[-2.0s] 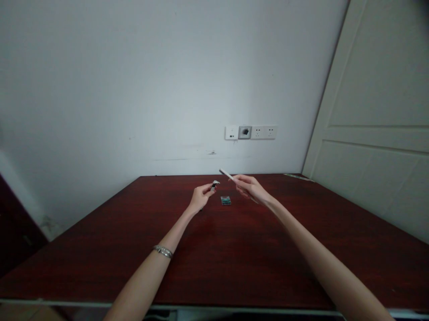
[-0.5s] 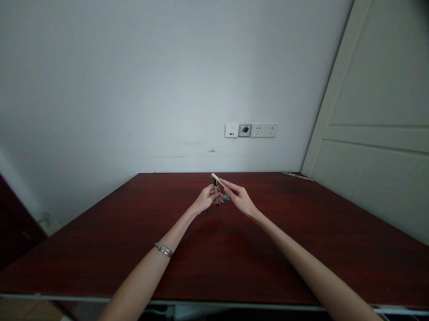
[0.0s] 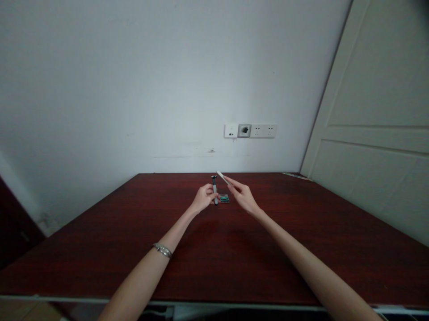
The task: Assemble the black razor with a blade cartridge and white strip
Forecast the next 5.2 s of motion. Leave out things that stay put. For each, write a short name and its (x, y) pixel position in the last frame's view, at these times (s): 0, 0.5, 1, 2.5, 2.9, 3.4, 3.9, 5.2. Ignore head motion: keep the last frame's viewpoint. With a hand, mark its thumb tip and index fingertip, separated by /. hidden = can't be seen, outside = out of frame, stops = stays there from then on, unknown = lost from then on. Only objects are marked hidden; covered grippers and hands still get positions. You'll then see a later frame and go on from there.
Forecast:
black and silver razor handle: (215, 190) (216, 190) (216, 190) (211, 185) (210, 188) (209, 190) (207, 182) (210, 187)
white toothbrush: (229, 183) (226, 184) (227, 183) (232, 184) (227, 191) (226, 193) (236, 185) (231, 209)
left hand: (220, 194)/(217, 190) (221, 194)/(218, 191) (219, 195)/(217, 192) (212, 190)/(213, 188) (211, 190)/(215, 188) (211, 192)/(216, 190) (210, 188)/(211, 184) (213, 191)/(212, 187)
right hand: (229, 185)/(224, 177) (228, 186)/(223, 179) (230, 185)/(223, 178) (235, 186)/(229, 180) (233, 194)/(226, 190) (231, 196)/(222, 191) (238, 188)/(234, 186) (232, 210)/(227, 209)

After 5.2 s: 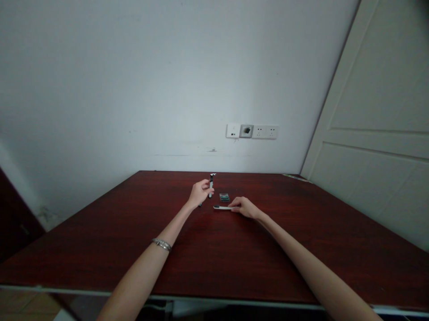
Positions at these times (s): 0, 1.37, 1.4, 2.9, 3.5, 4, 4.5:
right hand: (232, 209)/(228, 208) (224, 197)/(222, 197) stops

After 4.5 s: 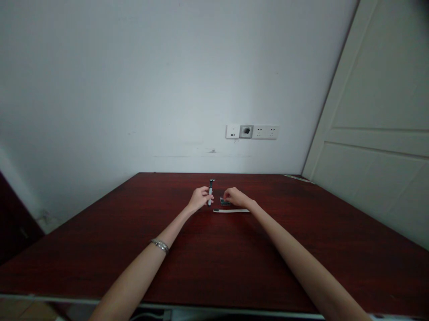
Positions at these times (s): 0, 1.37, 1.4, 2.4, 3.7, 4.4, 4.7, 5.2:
black and silver razor handle: (210, 192) (214, 192) (214, 192) (212, 191) (213, 195) (218, 200) stops
green razor blade cartridge: hidden hidden hidden (220, 194) (221, 183) (219, 184) stops
left hand: (213, 197)/(213, 193) (217, 196)/(216, 193) (217, 196)/(216, 193) (215, 196)/(215, 192) (220, 203)/(214, 197) (225, 206)/(217, 208) stops
right hand: (227, 199)/(224, 201) (222, 196)/(221, 197) (221, 196)/(221, 197) (224, 196)/(221, 192) (225, 185)/(223, 182) (224, 186)/(221, 183) stops

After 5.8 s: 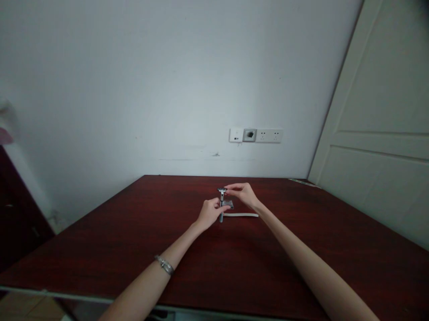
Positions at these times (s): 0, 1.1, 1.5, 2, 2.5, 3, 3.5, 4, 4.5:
black and silver razor handle: (222, 204) (220, 204) (220, 204) (219, 203) (217, 190) (215, 192) (211, 202) (210, 203) (212, 208)
green razor blade cartridge: (223, 189) (221, 189) (221, 190) (220, 188) (213, 174) (214, 180) (209, 195) stops
left hand: (229, 207)/(222, 211) (227, 203)/(224, 209) (227, 202)/(223, 210) (227, 203)/(223, 207) (219, 184)/(220, 187) (216, 190)/(215, 193) (204, 208)/(207, 198) (202, 213)/(208, 200) (201, 209)/(207, 199)
right hand: (227, 192)/(225, 189) (226, 192)/(224, 190) (226, 192)/(224, 189) (226, 192)/(223, 184) (221, 193)/(222, 200) (215, 197)/(219, 204) (209, 207)/(212, 206) (209, 209)/(214, 207) (220, 197)/(225, 203)

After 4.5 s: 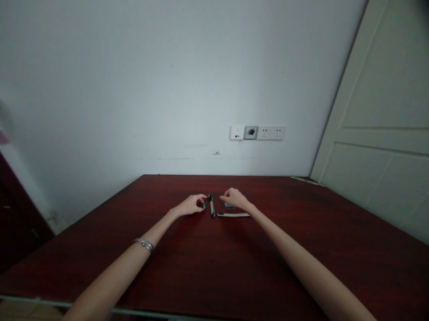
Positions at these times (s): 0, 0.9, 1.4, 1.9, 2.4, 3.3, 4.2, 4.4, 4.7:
green razor blade cartridge: (204, 206) (221, 198) (221, 195) (220, 197) (218, 196) (214, 190) (230, 201) stops
left hand: (202, 209)/(208, 199) (219, 202)/(222, 190) (216, 198)/(216, 186) (218, 197)/(218, 196) (219, 200)/(218, 193) (217, 192)/(216, 192) (211, 190)/(211, 190) stops
right hand: (221, 197)/(226, 203) (223, 194)/(221, 195) (224, 192)/(222, 194) (222, 192)/(221, 195) (221, 193)/(220, 195) (219, 194)/(218, 193) (236, 204)/(234, 203) stops

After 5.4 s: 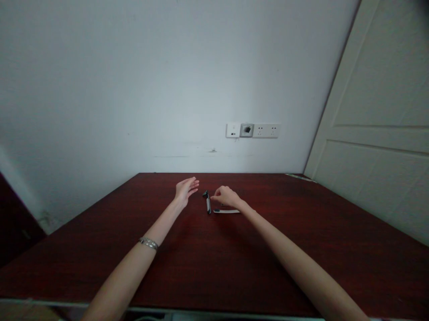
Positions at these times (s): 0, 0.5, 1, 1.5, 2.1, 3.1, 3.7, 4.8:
black and silver razor handle: (208, 204) (207, 204) (215, 192) (278, 199) (277, 195) (283, 202) stops
white toothbrush: (231, 211) (231, 211) (231, 211) (231, 211) (231, 211) (238, 210) (288, 195) (295, 204)
clear blade cartridge case: (225, 201) (225, 201) (225, 201) (225, 201) (226, 199) (225, 199) (249, 197) (270, 201)
green razor blade cartridge: (205, 193) (205, 194) (211, 187) (270, 191) (274, 191) stops
left hand: (196, 179)/(195, 179) (193, 178)/(193, 180) (200, 176)/(200, 178) (219, 197)/(220, 190) (223, 204)/(225, 195) (222, 204)/(225, 196) (247, 203)/(247, 191) (270, 207)/(267, 195)
right hand: (212, 198)/(216, 200) (205, 204)/(208, 197) (213, 194)/(217, 196) (275, 199)/(281, 204) (275, 199)/(277, 199) (248, 213)/(244, 212) (291, 201)/(289, 201) (296, 207)/(295, 209)

